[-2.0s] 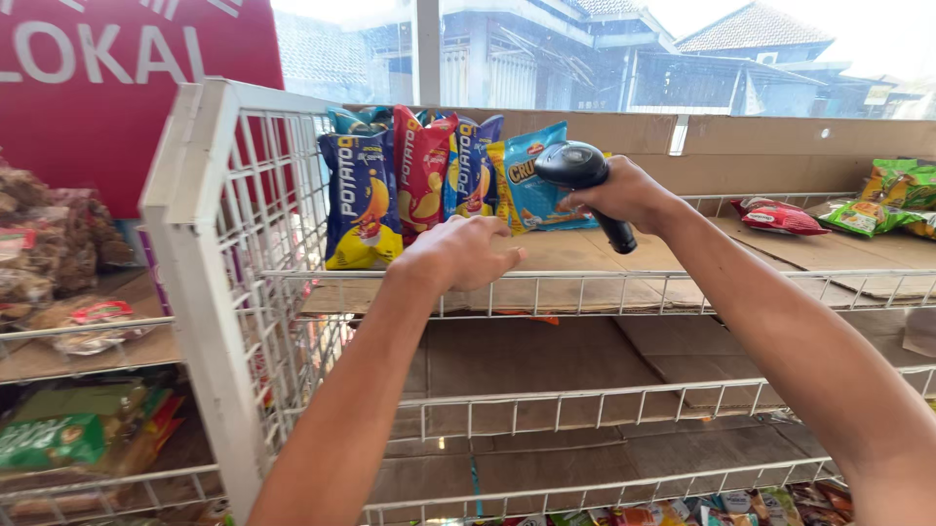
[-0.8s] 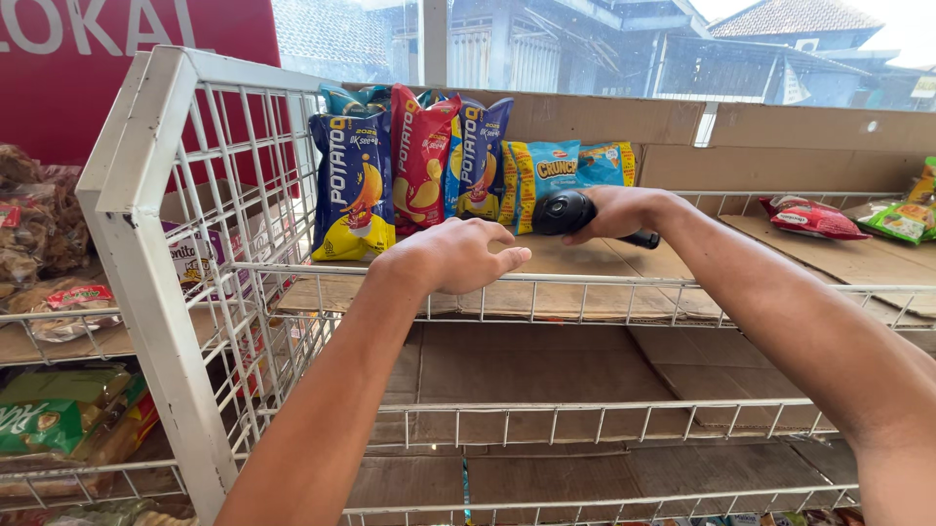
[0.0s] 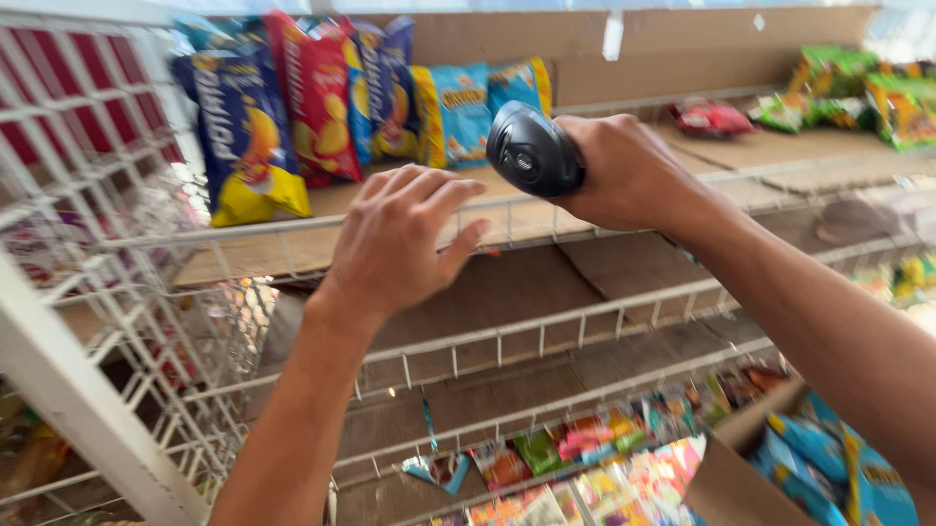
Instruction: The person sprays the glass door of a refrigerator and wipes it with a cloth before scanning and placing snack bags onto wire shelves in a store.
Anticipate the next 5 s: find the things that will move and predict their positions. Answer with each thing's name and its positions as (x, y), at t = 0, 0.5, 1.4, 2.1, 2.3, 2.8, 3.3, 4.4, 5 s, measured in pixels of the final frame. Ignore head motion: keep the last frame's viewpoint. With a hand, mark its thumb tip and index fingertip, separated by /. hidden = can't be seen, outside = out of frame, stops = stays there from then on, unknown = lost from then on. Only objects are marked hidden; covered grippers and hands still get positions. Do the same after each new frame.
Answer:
black barcode scanner: (535, 150) (642, 392) outside outside outside outside outside outside outside
checkered cloth: hidden outside outside (633, 471) (679, 450) (846, 443) (877, 468) outside outside
blue Crunchy snack bag: hidden (780, 467) (780, 467) (780, 467) (780, 467) (780, 467) (828, 509) outside outside
blue Crunchy snack bag: hidden (857, 465) (857, 465) (857, 465) (857, 465) (857, 465) (862, 469) outside (509, 522)
left hand: (488, 221)/(476, 191) (590, 427)/(590, 394) outside outside outside/(629, 516) (786, 509)/(789, 470) (861, 497)/(853, 479) outside outside
right hand: (539, 197)/(542, 164) (613, 414)/(623, 381) outside outside outside outside outside outside outside

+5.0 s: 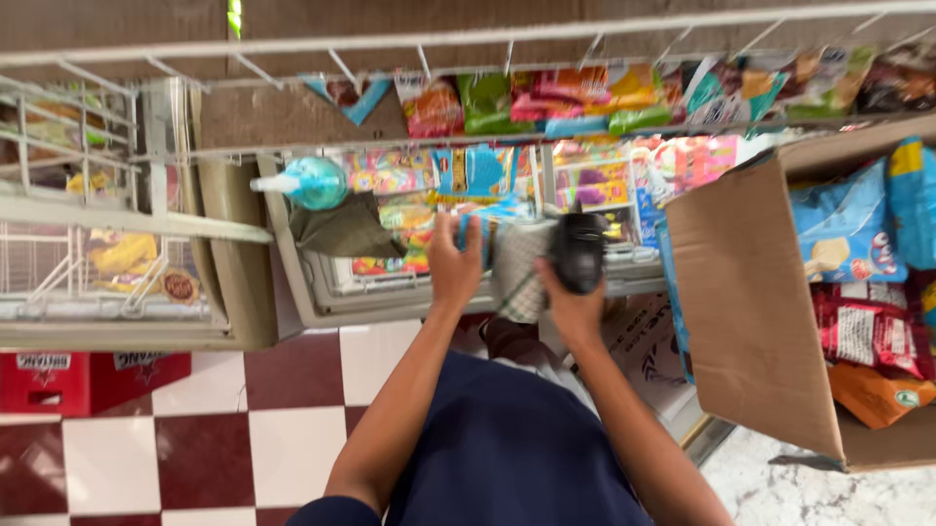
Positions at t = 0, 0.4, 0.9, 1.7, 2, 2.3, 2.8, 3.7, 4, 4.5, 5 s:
black barcode scanner: (578, 253) (599, 218) (516, 254) (402, 262) (392, 230) (381, 209) (398, 234) (382, 244) (381, 244) (337, 283) (383, 263)
checkered cloth: (521, 269) (549, 258) (478, 268) (392, 261) (385, 244) (369, 186) (389, 188) stops
blue Crunchy snack bag: (474, 240) (508, 273) (435, 247) (350, 261) (307, 262) (281, 258) (315, 261) (307, 298) (299, 304) (278, 280) (269, 283)
left hand: (476, 217)/(464, 222) (492, 261)/(485, 266) (385, 251)/(395, 255) (366, 287)/(359, 236) (264, 268)/(303, 251) (237, 271)/(279, 248) (312, 276)/(323, 255) (308, 268)/(317, 264) (297, 271)/(306, 268) (276, 260)/(288, 253) (271, 291)/(260, 274)
right hand: (542, 262)/(555, 252) (565, 221)/(584, 212) (475, 262)/(501, 242) (370, 266)/(386, 258) (363, 238)/(383, 218) (356, 221)/(377, 202) (370, 253)/(385, 233) (353, 270)/(364, 258) (352, 269)/(361, 245) (318, 308)/(331, 302) (363, 267)/(367, 257)

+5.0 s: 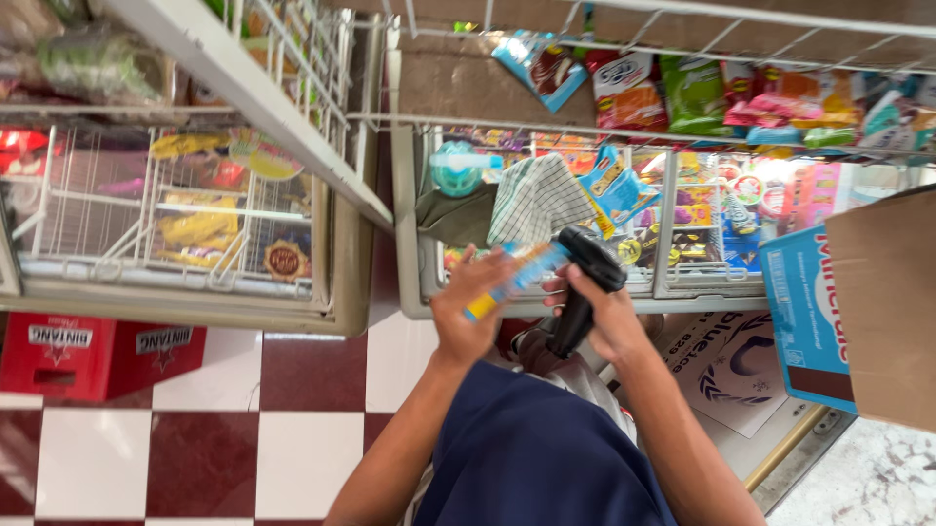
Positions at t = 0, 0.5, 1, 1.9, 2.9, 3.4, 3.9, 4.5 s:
black barcode scanner: (586, 272) (848, 263) outside hidden hidden hidden outside (714, 248)
blue Crunchy snack bag: (515, 281) (785, 259) hidden hidden hidden hidden hidden hidden
left hand: (513, 290)/(510, 270) (674, 346)/(704, 259) outside unknown
right hand: (570, 274)/(561, 265) (754, 291)/(792, 253) outside unknown

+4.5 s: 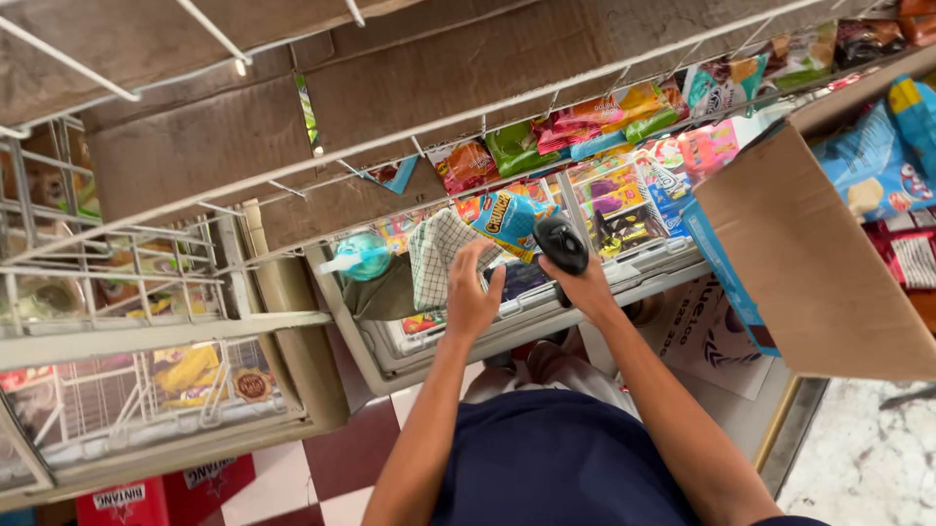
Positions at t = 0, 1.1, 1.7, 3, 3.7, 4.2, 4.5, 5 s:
black barcode scanner: (560, 247) (598, 327) (624, 260) (619, 255) (581, 287) (606, 239) (603, 234) (698, 247)
blue Crunchy snack bag: (512, 222) (533, 251) (574, 281) (515, 245) (512, 248) (547, 269) (539, 239) (598, 232)
left hand: (502, 267)/(490, 244) (525, 253)/(531, 250) (580, 270)/(537, 243) (521, 271)/(524, 255) (535, 282)/(518, 256) (554, 313)/(552, 281) (542, 301)/(487, 232) (568, 271)/(577, 203)
right hand: (540, 264)/(545, 251) (597, 346)/(586, 310) (595, 289)/(603, 282) (595, 272)/(598, 267) (569, 316)/(571, 305) (581, 269)/(582, 245) (557, 258)/(575, 251) (633, 252)/(653, 237)

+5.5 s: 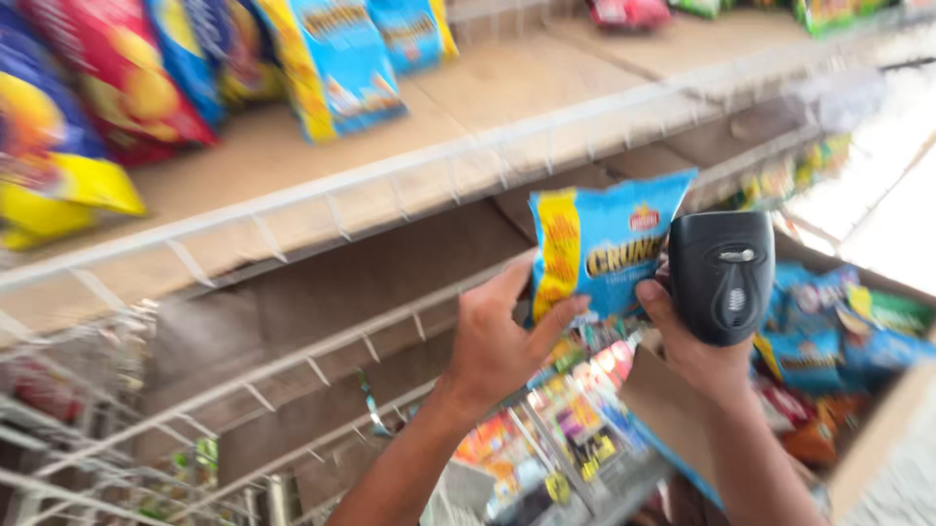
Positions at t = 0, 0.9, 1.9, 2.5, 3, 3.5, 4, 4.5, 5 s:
black barcode scanner: (720, 276) (436, 44) (661, 150) (844, 371) (770, 386) (783, 386) (887, 394) (717, 435) (585, 471)
blue Crunchy snack bag: (607, 251) (417, 53) (410, 46) hidden hidden hidden hidden hidden hidden
blue Crunchy snack bag: (721, 321) (721, 321) (721, 321) (721, 321) (721, 321) (714, 325) (744, 341) (624, 497) outside
blue Crunchy snack bag: (800, 358) (800, 358) (800, 358) (800, 358) (800, 358) (800, 358) (778, 287) (617, 421) (533, 451)
left hand: (586, 299)/(559, 247) (401, 91)/(345, 43) (627, 218)/(623, 186) (736, 365)/(744, 325) (757, 368)/(787, 332) (784, 336)/(781, 333) (740, 296)/(719, 301) (610, 447)/(599, 452) (482, 513)/(488, 519)
right hand: (645, 286)/(673, 246) (456, 89)/(453, 59) (657, 181)/(667, 106) (809, 375)/(832, 361) (785, 411)/(787, 373) (797, 411)/(795, 374) (830, 376)/(855, 352) (700, 451)/(686, 420) (569, 478)/(565, 468)

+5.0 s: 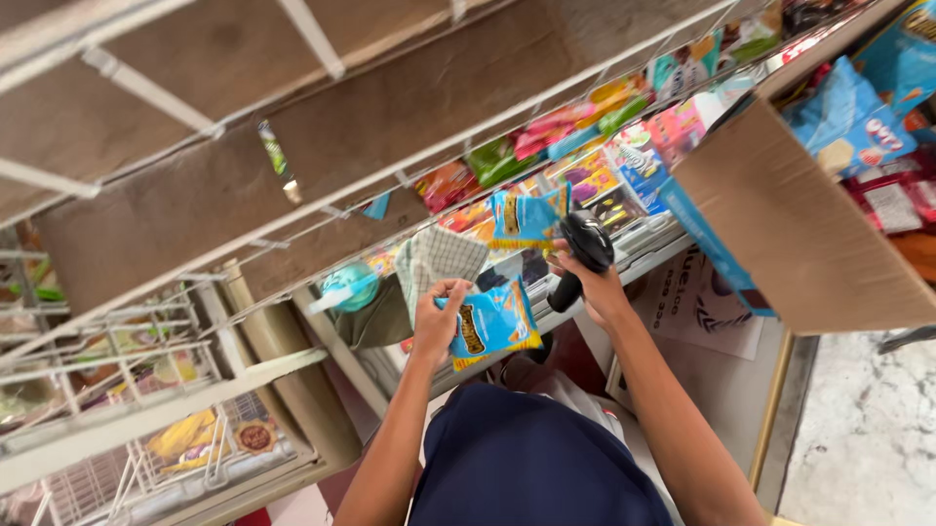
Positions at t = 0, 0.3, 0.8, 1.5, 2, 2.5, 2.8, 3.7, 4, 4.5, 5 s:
black barcode scanner: (584, 247) (568, 263) (540, 303) (566, 311) (570, 323) (575, 317) (573, 321) (547, 341) (551, 346) (540, 357) (492, 393)
blue Crunchy snack bag: (491, 323) (474, 323) (476, 335) (499, 362) (496, 376) (476, 350) (496, 365) (475, 382) (474, 385) (469, 397) (425, 363)
blue Crunchy snack bag: (528, 218) (541, 235) (550, 266) stops
left hand: (462, 285)/(469, 287) (428, 293)/(445, 297) (464, 336)/(452, 307) (491, 359)/(490, 352) (485, 375)/(486, 374) (465, 385)/(457, 365) (503, 408)/(521, 396) (467, 374)/(461, 353) (464, 378)/(458, 357) (466, 377)/(463, 371) (419, 353)/(415, 348)
right hand: (563, 253)/(561, 241) (541, 271)/(546, 262) (504, 329)/(514, 295) (525, 345)/(536, 320) (526, 351)/(539, 313) (538, 328)/(544, 320) (535, 335)/(548, 317) (509, 369)/(520, 346) (513, 372)/(525, 345) (501, 382)/(508, 365) (471, 425)/(483, 407)

